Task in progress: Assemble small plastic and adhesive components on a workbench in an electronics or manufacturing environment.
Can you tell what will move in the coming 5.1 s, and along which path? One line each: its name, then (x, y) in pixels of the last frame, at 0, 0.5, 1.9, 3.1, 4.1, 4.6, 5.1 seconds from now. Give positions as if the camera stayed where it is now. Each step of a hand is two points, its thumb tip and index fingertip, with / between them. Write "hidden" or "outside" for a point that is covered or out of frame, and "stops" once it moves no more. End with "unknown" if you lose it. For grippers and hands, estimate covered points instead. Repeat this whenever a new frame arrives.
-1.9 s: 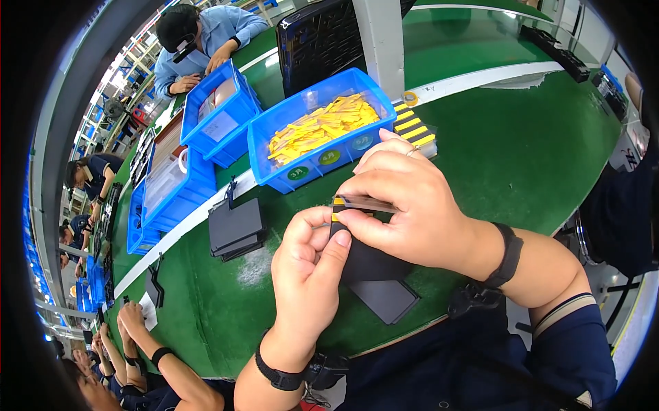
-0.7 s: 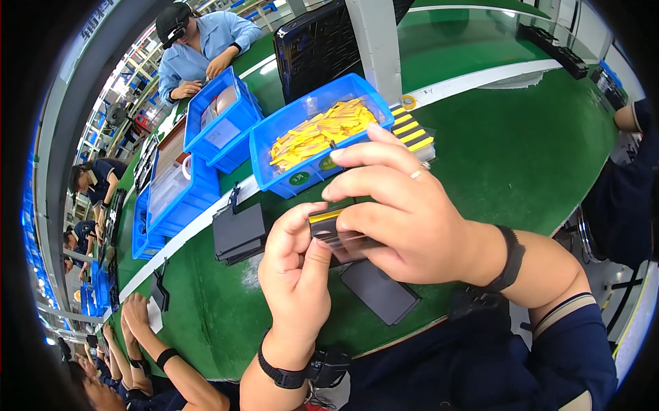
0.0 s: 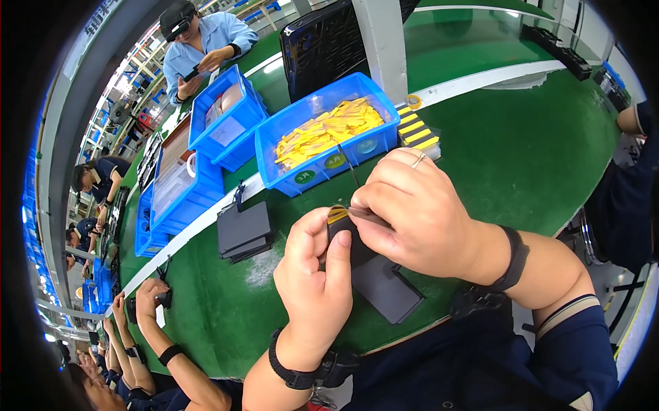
black L-shaped plastic plate: (360, 245) (248, 221) (248, 221) (248, 221) (248, 221) (248, 221) hidden
black L-shaped plastic plate: (388, 291) (388, 291) (377, 260) (367, 245) (357, 238) (362, 248) (242, 218)
clear sheet of yellow and black adhesive strips: (352, 215) (357, 200) (354, 208) (348, 205) (346, 227) (348, 215) (350, 212)
metal tweezers: (350, 169) hidden hidden hidden (360, 151) (357, 164) hidden
left hand: (342, 230)/(326, 209) (245, 206)/(231, 190) (365, 239)/(356, 224) (341, 228)/(333, 205) (347, 233)/(333, 204) (351, 234)/(333, 208) (210, 206)/(197, 196)
right hand: (366, 213)/(369, 204) (358, 219)/(365, 203) (363, 202)/(357, 195) (365, 209)/(366, 197) (363, 226)/(363, 219) (369, 220)/(368, 204) (360, 221)/(362, 206)

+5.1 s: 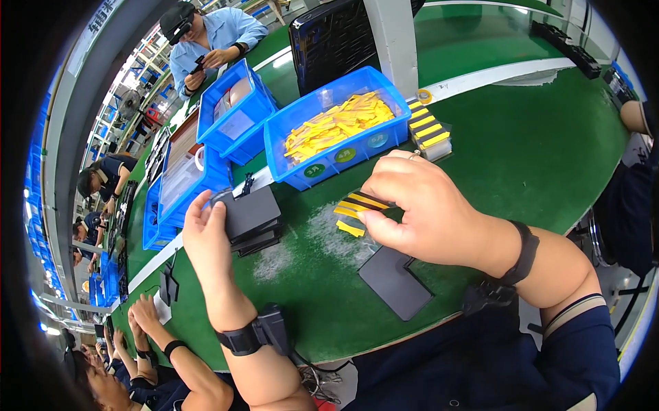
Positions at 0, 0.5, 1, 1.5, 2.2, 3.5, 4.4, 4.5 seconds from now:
black L-shaped plastic plate: (394, 284) (394, 284) (418, 277) (391, 251) (391, 253) (368, 234) (270, 204) (255, 208)
clear sheet of yellow and black adhesive strips: (360, 207) (363, 209) (360, 189) (365, 210) (375, 205) (348, 212) stops
left hand: (219, 200)/(205, 189) (348, 219)/(342, 195) (416, 296)/(393, 239) (359, 227)/(355, 212) (365, 228)/(361, 208) (351, 225)/(336, 197) (233, 193)/(222, 180) (226, 196)/(215, 184)
right hand: (371, 216)/(373, 201) (369, 206)/(369, 196) (373, 191)/(370, 184) (372, 206)/(366, 198) (374, 208)/(378, 200) (369, 220)/(371, 214) (376, 211)/(381, 201) (374, 212)/(379, 202)

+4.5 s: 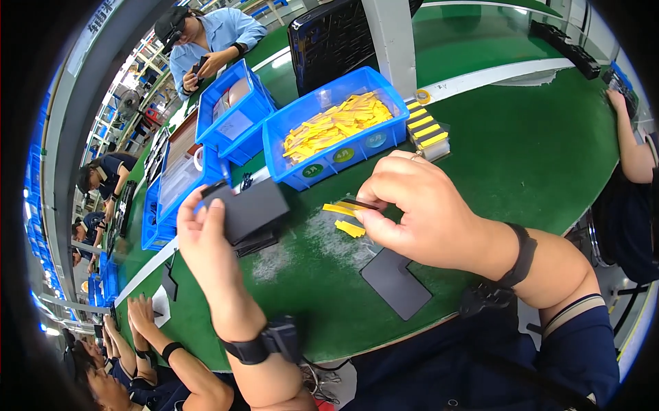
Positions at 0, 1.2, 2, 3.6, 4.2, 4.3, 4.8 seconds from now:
black L-shaped plastic plate: (395, 284) (406, 274) (384, 256) (366, 238) (368, 247) (371, 247) (357, 234)
clear sheet of yellow and black adhesive strips: (343, 210) (353, 187) (359, 216) (343, 208) (339, 213) (342, 212) (348, 202)
left hand: (222, 198)/(212, 186) (408, 293)/(379, 234) (363, 233)/(361, 214) (347, 227)/(333, 200) (353, 226)/(338, 201) (354, 227)/(338, 203) (332, 216)/(315, 194)
right hand: (370, 213)/(375, 203) (372, 188)/(365, 179) (369, 209)/(370, 207) (367, 218)/(369, 214) (371, 224)/(364, 202) (371, 215)/(365, 200) (375, 204)/(379, 200)

